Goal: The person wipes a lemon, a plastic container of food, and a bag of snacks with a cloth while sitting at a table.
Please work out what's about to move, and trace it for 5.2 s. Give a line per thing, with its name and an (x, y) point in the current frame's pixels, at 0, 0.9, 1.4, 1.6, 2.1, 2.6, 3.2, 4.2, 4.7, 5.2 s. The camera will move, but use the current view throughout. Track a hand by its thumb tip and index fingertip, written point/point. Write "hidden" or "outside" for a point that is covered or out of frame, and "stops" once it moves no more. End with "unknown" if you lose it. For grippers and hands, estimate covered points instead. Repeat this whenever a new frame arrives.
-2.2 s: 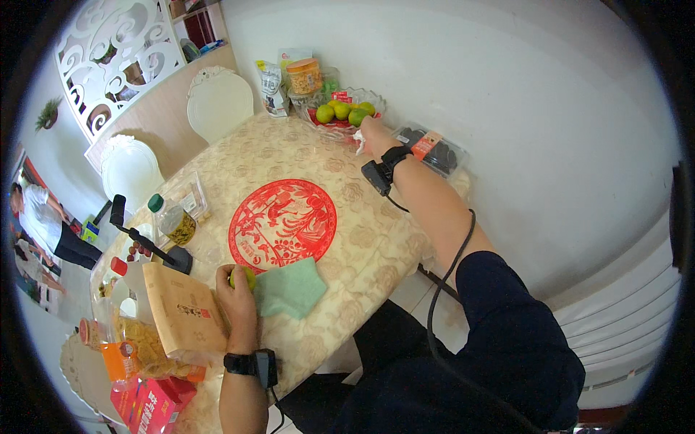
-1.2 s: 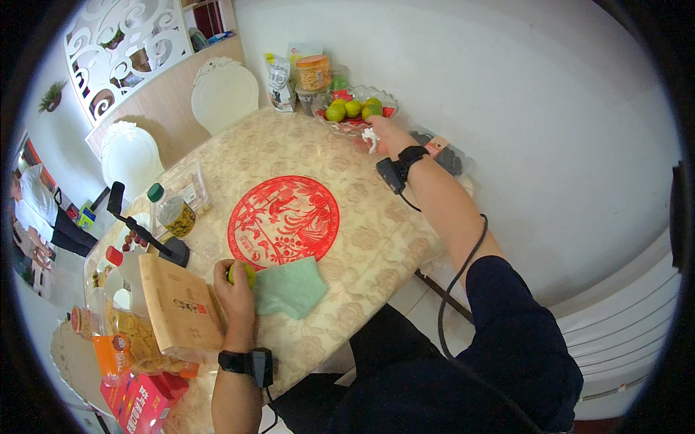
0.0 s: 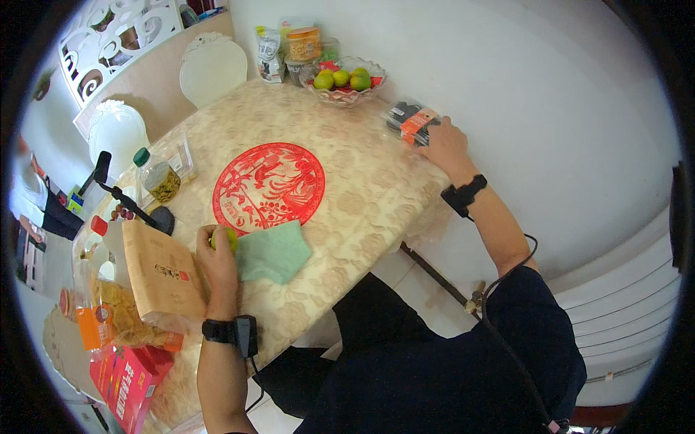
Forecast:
green lemon: (227, 239) (230, 232) (228, 221) (220, 219) (216, 219) (282, 133) (323, 80) stops
green cloth: (273, 253) (273, 253) (273, 253) (273, 253) (273, 253) (273, 253) (273, 253) (273, 253) (280, 269) (218, 234)
tan snack bag with clear window: (163, 277) (163, 277) (163, 277) (163, 277) (163, 277) (163, 277) (163, 277) (161, 283) (172, 269) (226, 261)
crumpled white tissue: hidden hidden (274, 236) (249, 225) (271, 246) (298, 177) (330, 110) (218, 213) stops
clear plastic food container with orange label: (418, 126) (405, 122) (411, 121) stops
left hand: (221, 226)/(222, 231) (233, 224)/(226, 227) (210, 220)/(215, 221) (196, 220)/(213, 219) (217, 216)/(201, 215) (257, 232)/(239, 213) (257, 240)/(250, 226) (195, 325)/(157, 332) (183, 298)/(164, 288) (245, 312)/(233, 295)
right hand: (418, 146)/(432, 135) (418, 146)/(429, 119) (269, 238)/(264, 216) (241, 239)/(241, 216) (270, 251)/(256, 230) (281, 150)/(282, 131) (319, 115)/(320, 112) (241, 236)/(235, 220) (298, 260)/(286, 257) (239, 247)/(219, 215)

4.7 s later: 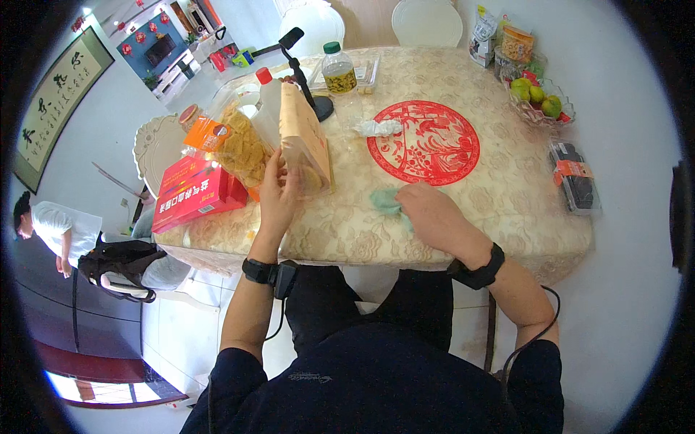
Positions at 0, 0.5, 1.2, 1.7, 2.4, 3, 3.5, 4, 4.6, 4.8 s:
green cloth: (389, 203) (363, 133) (389, 182) (370, 156) (491, 204) (485, 151) (465, 167) (380, 173) (455, 151) (443, 173)
tan snack bag with clear window: (304, 143) (351, 167) (363, 176) (367, 175) (416, 182) (434, 201) (446, 188) (442, 156) (422, 160) (420, 162)
left hand: (296, 167)/(287, 151) (334, 212)/(337, 194) (345, 217)/(333, 184) (381, 244)/(356, 195) (366, 184)/(351, 187) (389, 221)/(382, 202) (414, 205)/(424, 187) (394, 167)/(413, 164) (385, 157)/(400, 147) (384, 157)/(391, 134)
right hand: (408, 209)/(401, 199) (371, 156)/(373, 123) (392, 207)/(393, 194) (393, 209)/(394, 176) (503, 228)/(509, 209) (486, 191)/(492, 177) (450, 207)/(459, 194) (384, 202)/(383, 170) (452, 161)/(461, 149) (434, 186)/(443, 172)

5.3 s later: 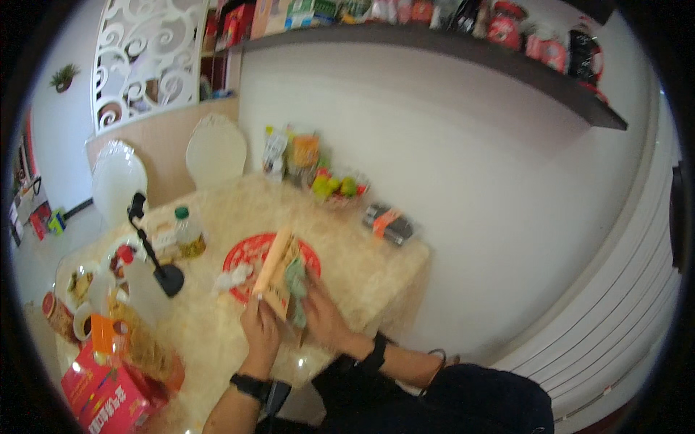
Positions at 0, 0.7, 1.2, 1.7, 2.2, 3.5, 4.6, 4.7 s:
green cloth: (295, 288) (338, 284) (275, 363) (333, 249) (320, 319) (279, 308) (330, 320) (330, 320)
tan snack bag with clear window: (278, 280) (257, 281) (257, 283) (262, 297) (255, 301) (269, 270) (246, 284) (247, 285)
left hand: (264, 300)/(266, 288) (231, 287)/(228, 275) (242, 293)/(241, 281) (240, 301)/(234, 291) (233, 296)/(230, 287) (267, 299)/(260, 277) (202, 282)/(207, 265) (200, 284)/(204, 265)
right hand: (304, 305)/(299, 278) (343, 281)/(333, 273) (287, 333)/(272, 328) (337, 254)/(328, 244) (328, 311)/(317, 307) (288, 331)/(290, 320) (295, 284)/(294, 240) (292, 288)/(290, 241)

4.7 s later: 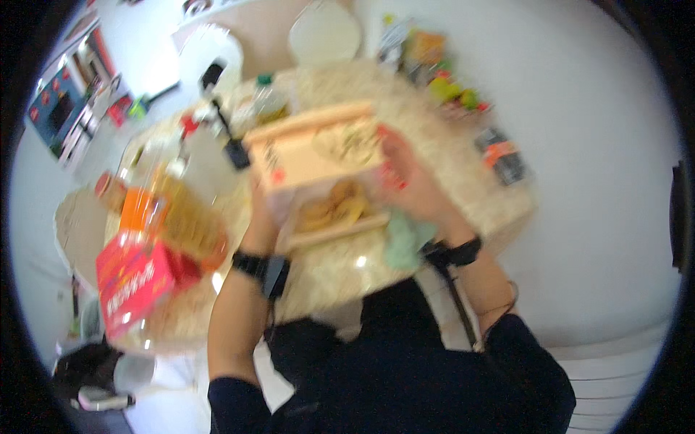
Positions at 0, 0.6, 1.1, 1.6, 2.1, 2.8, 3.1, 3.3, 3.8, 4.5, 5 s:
tan snack bag with clear window: (319, 174) (341, 170) (340, 166) (335, 163) (330, 163) (328, 162) (345, 159) (358, 147) (452, 109) (471, 59) (461, 63)
left hand: (265, 164)/(275, 144) (288, 161)/(304, 151) (317, 169)/(329, 171) (310, 162)/(313, 148) (313, 164)/(314, 156) (302, 158)/(309, 153) (293, 155)/(310, 147) (296, 161)/(310, 147) (341, 208)/(338, 191) (337, 209)/(339, 201) (334, 208)/(335, 201)
right hand: (370, 190)/(383, 135) (375, 135)/(372, 128) (372, 137)/(373, 122) (369, 137)/(376, 122) (359, 139)/(368, 126) (361, 163)/(368, 136) (374, 158)/(377, 147) (388, 145)/(389, 134) (475, 122)/(477, 117) (484, 62)/(491, 70) (485, 62)/(498, 69)

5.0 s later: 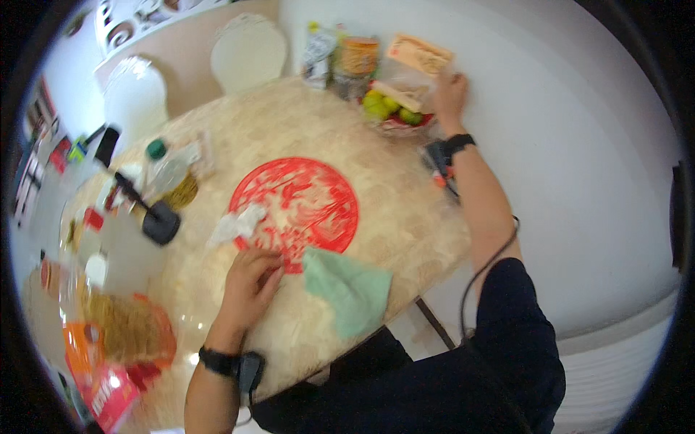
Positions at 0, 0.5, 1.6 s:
left hand: (281, 272)/(281, 264) (293, 263)/(292, 250) (292, 257)/(290, 250)
right hand: (440, 69)/(454, 75) (213, 271)/(185, 222) (113, 341)/(95, 266)

